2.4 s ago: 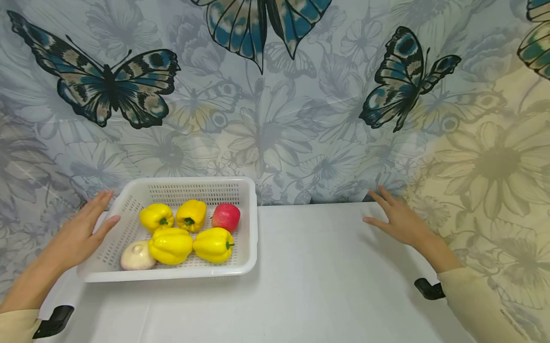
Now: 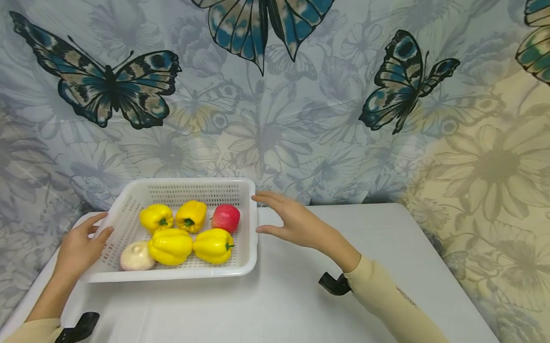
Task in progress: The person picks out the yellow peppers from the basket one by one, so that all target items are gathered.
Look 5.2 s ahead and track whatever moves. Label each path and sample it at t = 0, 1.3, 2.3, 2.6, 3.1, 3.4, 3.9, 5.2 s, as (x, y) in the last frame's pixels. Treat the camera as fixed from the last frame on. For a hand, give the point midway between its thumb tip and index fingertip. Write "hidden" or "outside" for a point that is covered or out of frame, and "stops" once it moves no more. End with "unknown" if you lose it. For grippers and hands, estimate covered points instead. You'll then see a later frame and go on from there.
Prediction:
yellow bell pepper: (213, 246) (213, 246) (207, 248) (206, 243) (205, 240) (207, 238) (217, 223) (268, 194)
right hand: (262, 215) (227, 243) (220, 246) (215, 240) (210, 239) (212, 237) (222, 224) (277, 192)

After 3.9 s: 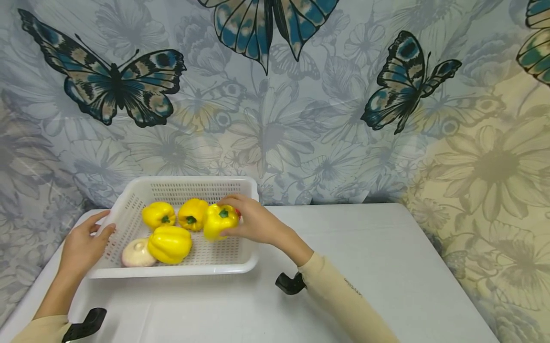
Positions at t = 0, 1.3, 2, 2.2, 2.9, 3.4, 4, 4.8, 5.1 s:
yellow bell pepper: (220, 221) (271, 192) (286, 200) (288, 203) (288, 208) (289, 208) (284, 208) stops
right hand: (225, 222) (279, 191) (294, 197) (296, 200) (295, 203) (296, 203) (292, 202) stops

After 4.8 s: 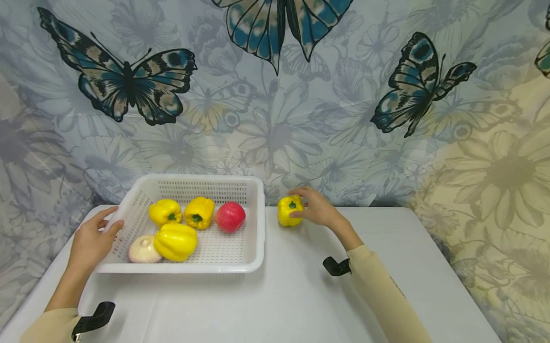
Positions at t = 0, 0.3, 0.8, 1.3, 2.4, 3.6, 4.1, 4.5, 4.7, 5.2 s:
large yellow bell pepper: (176, 242) (176, 242) (176, 242) (176, 242) (176, 242) (176, 242) (175, 242) (171, 240) (169, 238) (187, 238)
right hand: (297, 204) (297, 201) (296, 196) (282, 193) (237, 199) (200, 237) (195, 245) (188, 239) (184, 237) (191, 233)

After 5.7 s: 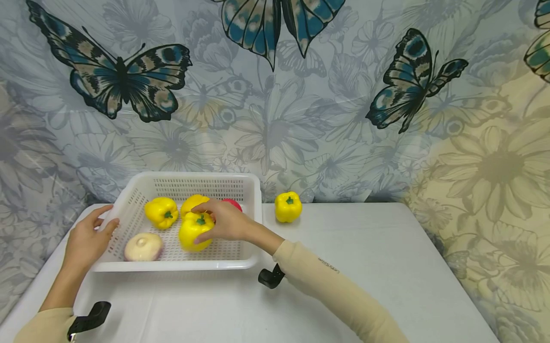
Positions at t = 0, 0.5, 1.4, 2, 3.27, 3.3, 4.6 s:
large yellow bell pepper: (196, 232) (206, 221) (234, 206) (248, 201) (292, 195) (293, 195) (324, 199)
right hand: (199, 227) (209, 218) (238, 203) (252, 199) (298, 189) (299, 189) (330, 195)

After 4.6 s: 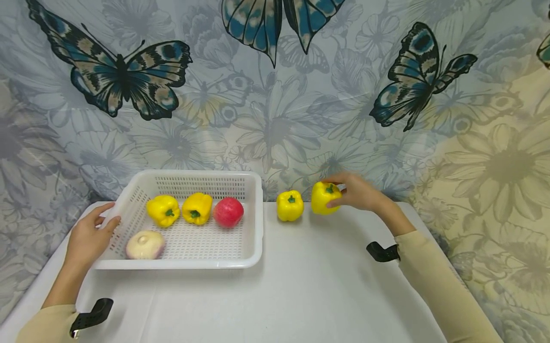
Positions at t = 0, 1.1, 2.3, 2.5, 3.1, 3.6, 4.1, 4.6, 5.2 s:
right hand: (333, 194) (331, 199) (331, 200) (329, 195) (313, 188) (290, 186) (258, 183) (229, 194) (199, 210)

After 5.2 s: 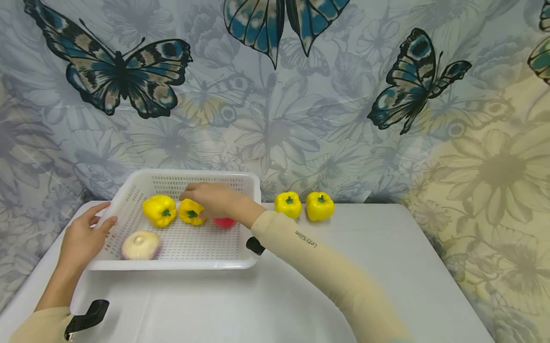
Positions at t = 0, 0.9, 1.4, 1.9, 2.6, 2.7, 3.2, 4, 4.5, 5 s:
golden yellow bell pepper: (192, 211) (194, 205) (192, 210) (189, 209) (193, 198) (196, 194) (213, 184) (242, 183) (264, 181) (294, 179)
right hand: (197, 211) (190, 219) (192, 214) (189, 209) (198, 201) (200, 197) (215, 188) (246, 185) (268, 183) (299, 180)

